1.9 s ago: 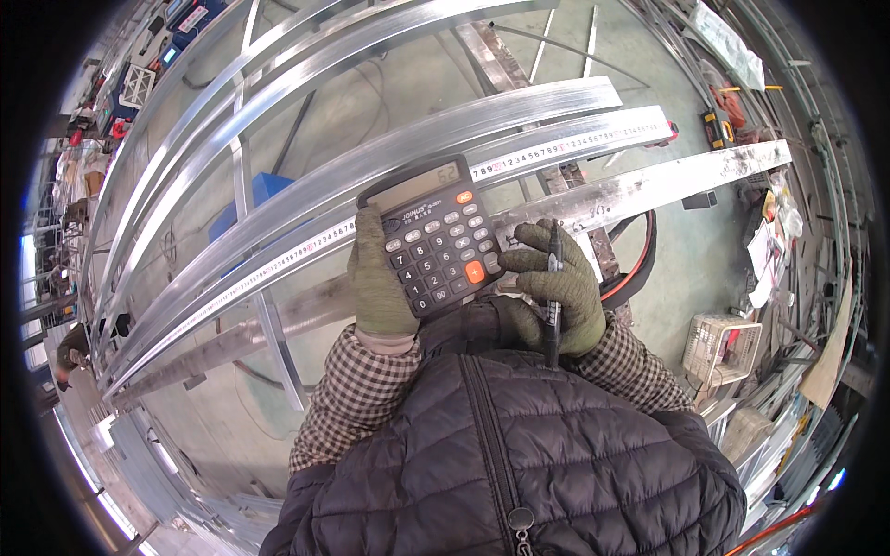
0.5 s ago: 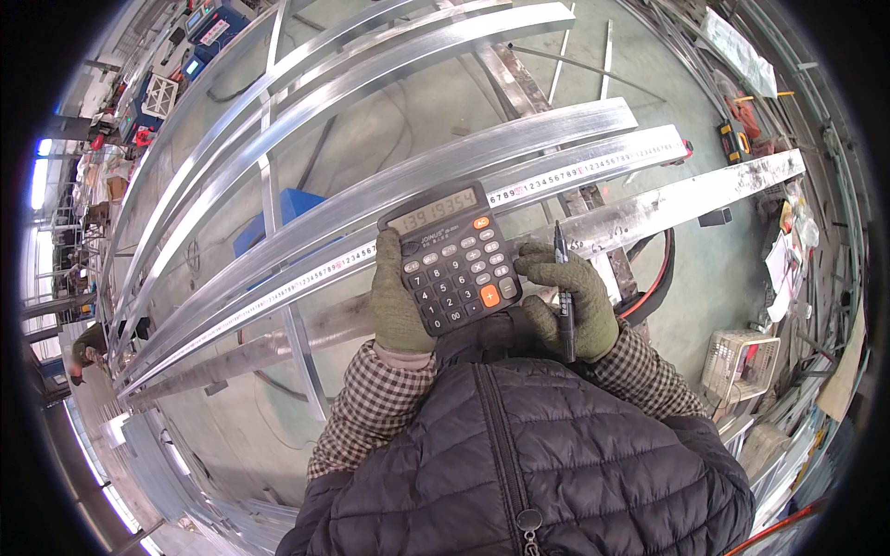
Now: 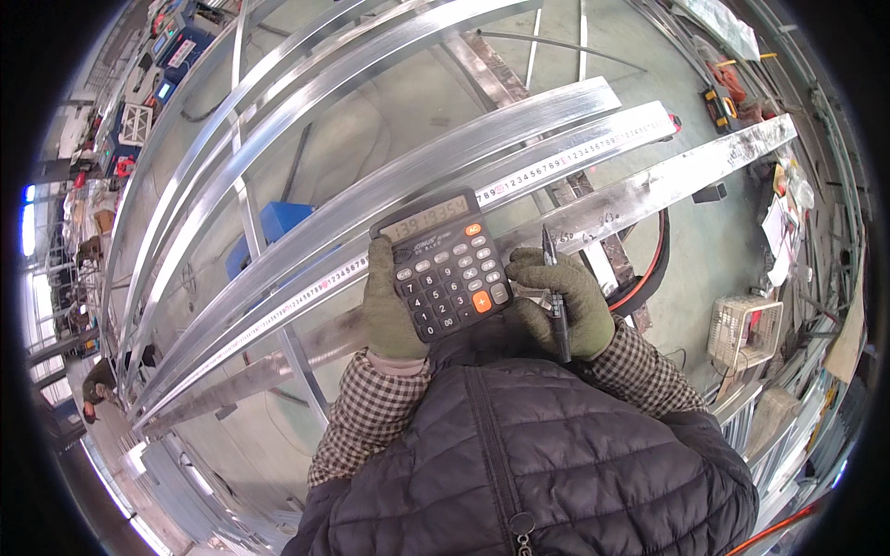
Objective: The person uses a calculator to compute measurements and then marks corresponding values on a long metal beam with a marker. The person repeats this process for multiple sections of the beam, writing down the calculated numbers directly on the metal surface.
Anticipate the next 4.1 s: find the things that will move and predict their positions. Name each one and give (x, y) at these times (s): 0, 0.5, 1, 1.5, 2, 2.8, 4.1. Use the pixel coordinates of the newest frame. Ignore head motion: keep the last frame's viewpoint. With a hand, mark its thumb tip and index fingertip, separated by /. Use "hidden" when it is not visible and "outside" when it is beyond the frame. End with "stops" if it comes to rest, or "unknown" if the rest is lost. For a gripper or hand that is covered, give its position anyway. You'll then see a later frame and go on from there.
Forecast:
black calculator with orange keys: (444, 265) (454, 255) (456, 275) (457, 281) (455, 287) (460, 287) (476, 289)
black marker pen: (556, 295) (624, 283) (621, 283) (611, 288) (659, 237) (669, 235) (607, 302)
left hand: (375, 238)/(431, 216) (389, 221)/(447, 207) (394, 242)/(447, 227) (392, 252)/(444, 235) (390, 256)/(446, 240) (395, 256)/(450, 239) (410, 255)/(468, 244)
right hand: (522, 304)/(519, 271) (609, 267)/(596, 247) (598, 266)/(596, 255) (587, 270)/(589, 265) (638, 214)/(640, 210) (648, 210)/(648, 208) (574, 291)/(576, 287)

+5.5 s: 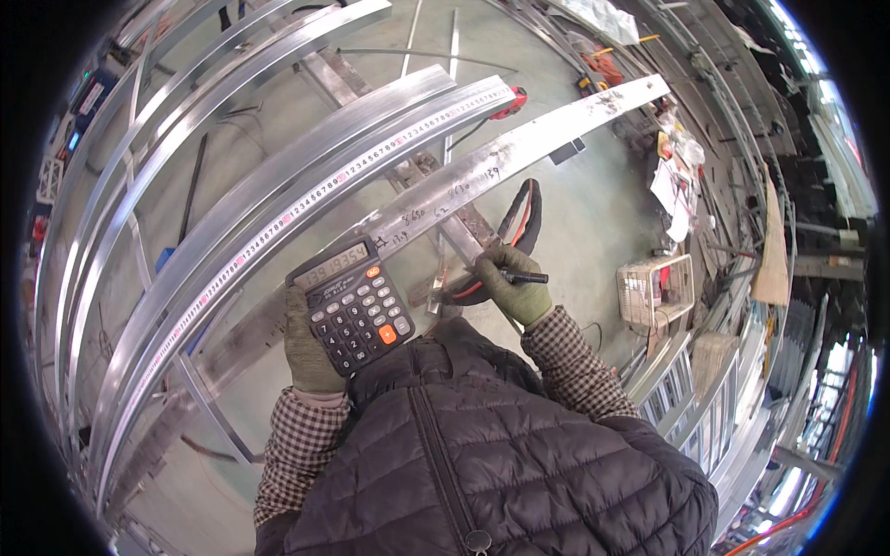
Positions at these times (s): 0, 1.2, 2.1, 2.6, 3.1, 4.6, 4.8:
black calculator with orange keys: (352, 307) (429, 331) (425, 318) (410, 306) (394, 282) (372, 282) (374, 277)
black marker pen: (509, 275) (535, 168) (538, 166) (561, 227) (564, 271) (586, 126) (582, 123)
left hand: (291, 287)/(333, 268) (372, 318)/(415, 294) (367, 299)/(418, 280) (352, 284)/(397, 267) (342, 252)/(379, 244) (325, 252)/(354, 249) (330, 249)/(360, 245)
right hand: (478, 266)/(478, 263) (511, 161)/(512, 159) (511, 159)/(514, 158) (538, 214)/(540, 217) (546, 255)/(545, 256) (568, 99)/(562, 102) (569, 99)/(568, 98)

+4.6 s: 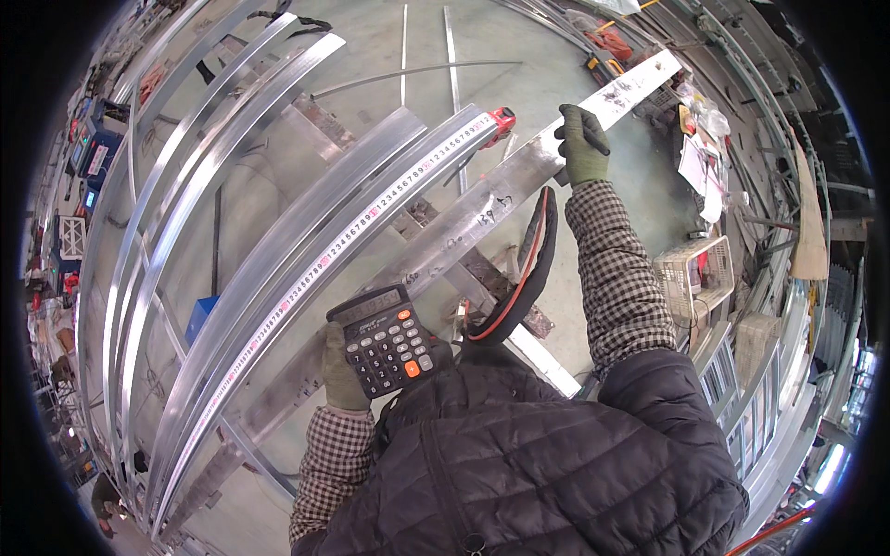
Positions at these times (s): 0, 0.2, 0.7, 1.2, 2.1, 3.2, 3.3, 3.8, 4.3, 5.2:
black marker pen: (590, 135) (585, 131) (574, 130) stops
right hand: (564, 107)/(560, 110) (566, 107)/(566, 104) (555, 111)/(554, 103) (551, 114)/(550, 109) (551, 124)/(550, 112) stops

